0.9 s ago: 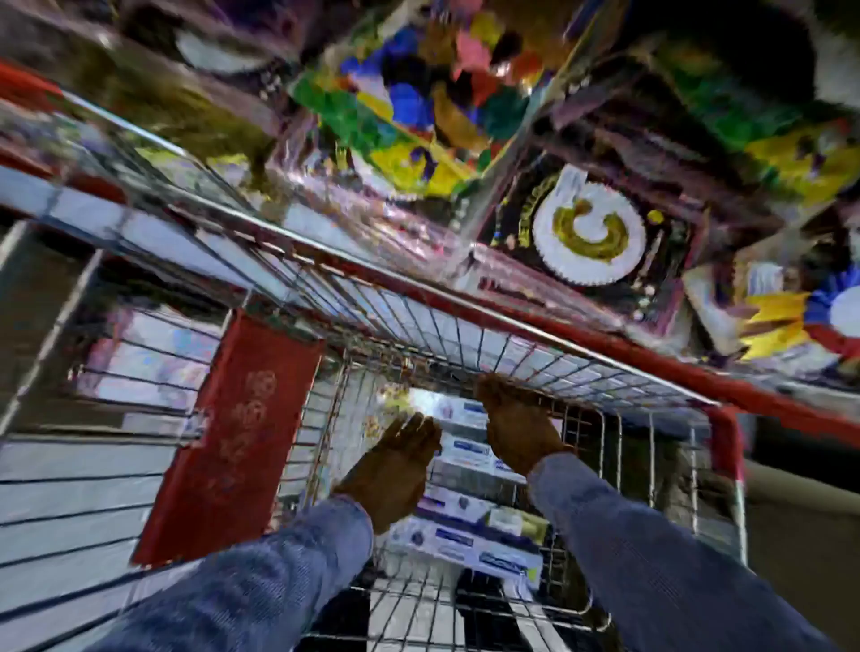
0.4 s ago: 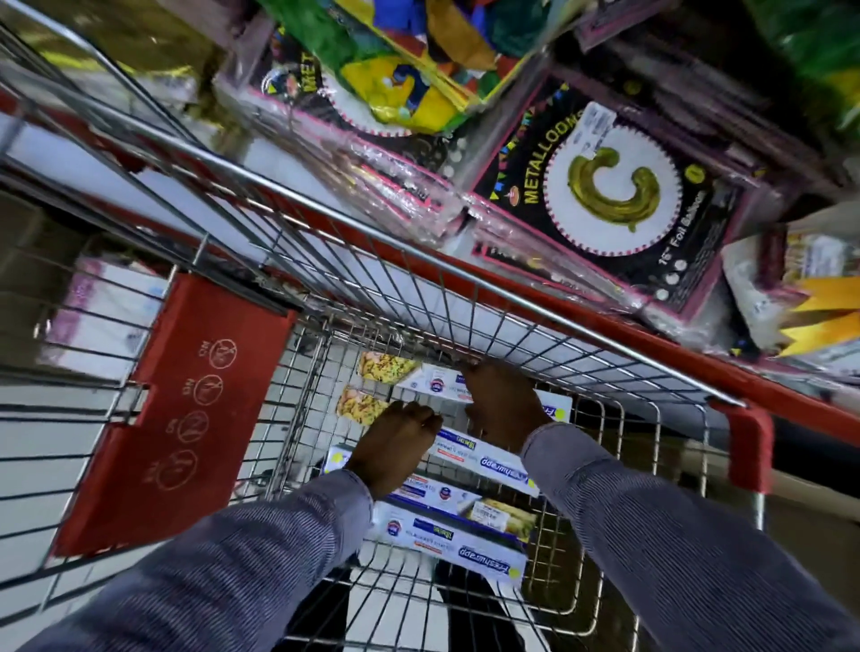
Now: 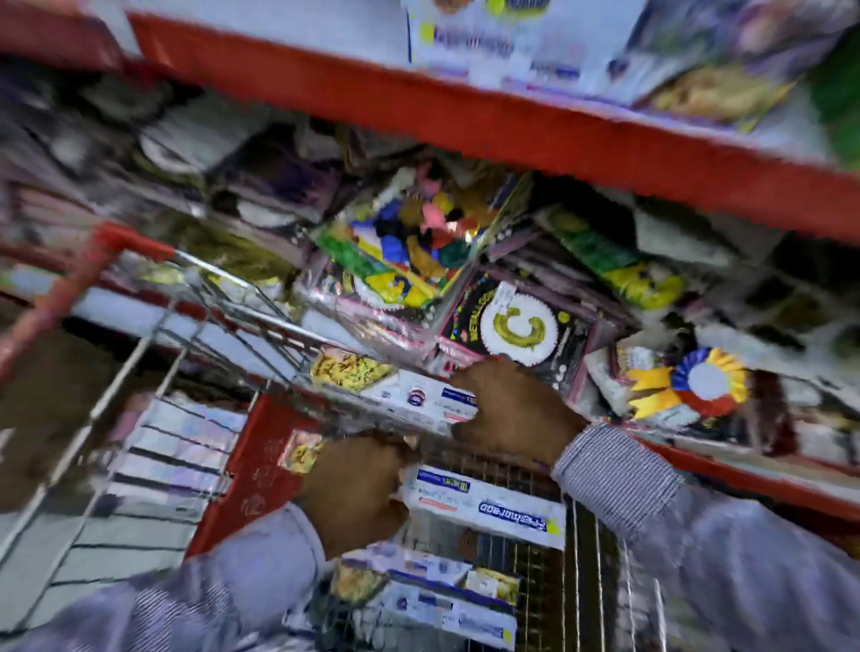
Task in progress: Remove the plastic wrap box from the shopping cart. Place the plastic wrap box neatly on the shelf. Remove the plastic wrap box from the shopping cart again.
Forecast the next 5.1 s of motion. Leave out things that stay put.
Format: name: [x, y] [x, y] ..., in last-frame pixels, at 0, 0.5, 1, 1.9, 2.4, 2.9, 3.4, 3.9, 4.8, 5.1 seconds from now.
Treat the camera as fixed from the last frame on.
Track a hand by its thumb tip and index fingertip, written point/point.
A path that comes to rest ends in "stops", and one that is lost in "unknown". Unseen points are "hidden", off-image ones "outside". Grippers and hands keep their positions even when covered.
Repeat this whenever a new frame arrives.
white Freshwrapp box: [433, 401] outside outside outside outside outside hidden hidden hidden hidden
white Freshwrapp box: [423, 489] [472, 142] outside outside outside outside stops
white Freshwrapp box: [419, 567] [419, 567] [419, 567] [419, 567] [419, 567] [419, 567] [419, 567] [426, 552] [473, 293] outside
white Freshwrapp box: [423, 609] [423, 609] [423, 609] [423, 609] [423, 609] [423, 609] [423, 609] [418, 603] [439, 455] [539, 203]
left hand: [393, 508]/[418, 462] [447, 176]/[487, 56] outside outside outside [498, 257]/[491, 126] [388, 547]/[386, 485] [373, 628]/[399, 585] [433, 491]/[450, 416] [527, 233]/[561, 131]
right hand: [451, 431]/[459, 407] outside outside outside outside [643, 198]/[729, 69] [447, 540]/[443, 485] [448, 565]/[449, 534] [491, 331]/[498, 280] outside

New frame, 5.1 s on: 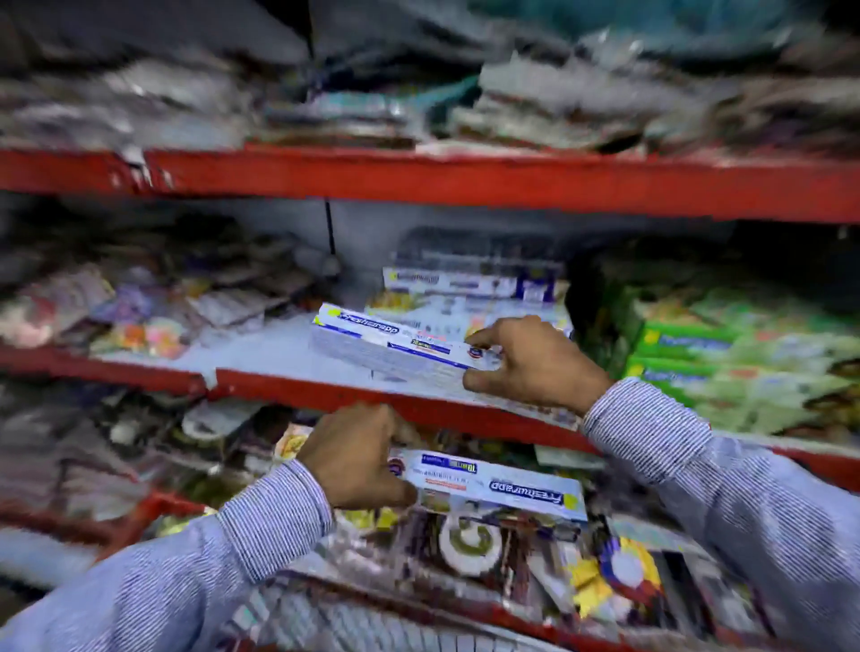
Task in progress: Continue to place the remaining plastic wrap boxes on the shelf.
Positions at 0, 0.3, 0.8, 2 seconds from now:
white Freshwrapp box: [446, 363] [461, 286] [465, 295] [473, 281]
white Freshwrapp box: [430, 477] [456, 367] [452, 348] [469, 298]
left hand: [419, 499]/[434, 445] [441, 379]/[458, 343] [445, 358]/[451, 332] [448, 319]/[453, 277]
right hand: [461, 382]/[465, 348] [483, 299]/[484, 277] [483, 304]/[485, 286] [502, 307]/[506, 274]

